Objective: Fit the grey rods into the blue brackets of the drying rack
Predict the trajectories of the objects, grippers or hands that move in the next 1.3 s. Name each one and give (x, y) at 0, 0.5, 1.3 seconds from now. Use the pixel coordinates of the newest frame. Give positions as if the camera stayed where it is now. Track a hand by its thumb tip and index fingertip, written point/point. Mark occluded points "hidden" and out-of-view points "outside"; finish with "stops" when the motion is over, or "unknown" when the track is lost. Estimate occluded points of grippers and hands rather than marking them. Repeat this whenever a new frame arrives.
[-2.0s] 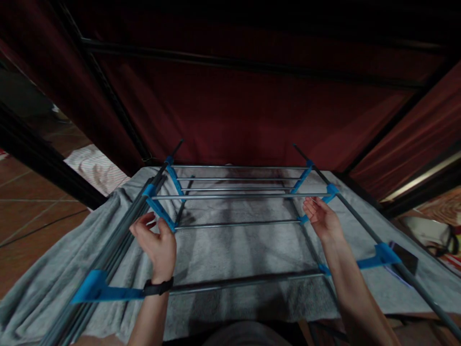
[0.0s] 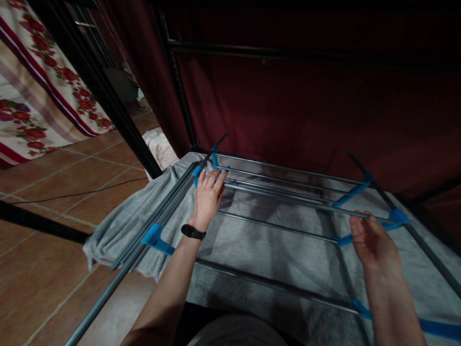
left hand: (223, 187)/(229, 175) (222, 186)/(231, 179) (223, 200)/(230, 183)
right hand: (366, 218)/(371, 218) (365, 218)/(370, 217) (334, 229)/(334, 224)

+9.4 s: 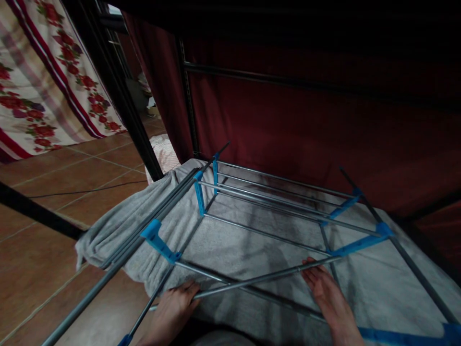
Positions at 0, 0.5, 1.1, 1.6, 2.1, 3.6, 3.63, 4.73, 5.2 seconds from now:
grey metal rod: (252, 282) (260, 264) (258, 253) (254, 250) (254, 249) (250, 250) (250, 250) (253, 250) (254, 250)
left hand: (196, 297)/(200, 296) (219, 266)/(222, 262) (224, 249)/(226, 245) (222, 247)/(222, 244) (223, 247)/(224, 244) (220, 251)/(221, 250) stops
right hand: (315, 269)/(310, 263) (316, 266)/(314, 264) (319, 262)/(318, 264) (316, 259)/(317, 260) (318, 257)/(318, 258) (311, 253)/(312, 255) (311, 253)/(312, 255) (317, 268)/(319, 261) (316, 274)/(313, 260)

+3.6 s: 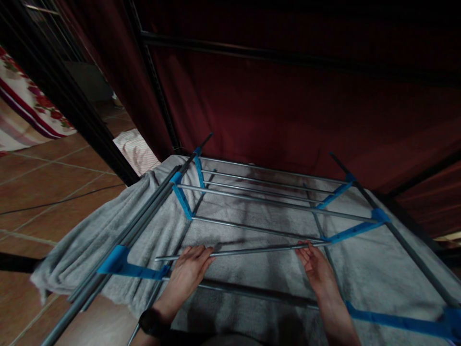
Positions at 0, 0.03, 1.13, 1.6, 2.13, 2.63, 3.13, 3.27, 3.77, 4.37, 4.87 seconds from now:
right hand: (308, 245)/(308, 246) (308, 245)/(308, 246) (315, 263)/(316, 253) (315, 270)/(311, 254) unknown

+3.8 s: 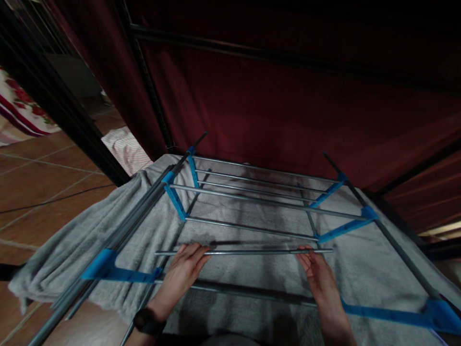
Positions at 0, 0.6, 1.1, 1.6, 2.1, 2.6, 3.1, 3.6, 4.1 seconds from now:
left hand: (208, 257)/(211, 252) (208, 257)/(211, 252) (209, 258)/(212, 252) (209, 257)/(212, 251) (210, 256)/(213, 249) (210, 256)/(212, 250) (210, 256)/(213, 250) (212, 250)/(213, 246) (214, 246)/(214, 242)
right hand: (311, 259)/(307, 255) (310, 253)/(307, 255) (312, 254)/(308, 254) (311, 251)/(309, 252) stops

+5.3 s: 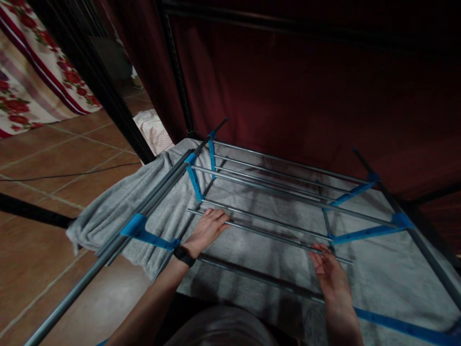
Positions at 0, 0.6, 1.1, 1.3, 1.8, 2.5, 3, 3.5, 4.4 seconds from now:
grey metal rod: (264, 233) (266, 235) (265, 234) (263, 232) (259, 230) (255, 225) (255, 224) (255, 223) (262, 226)

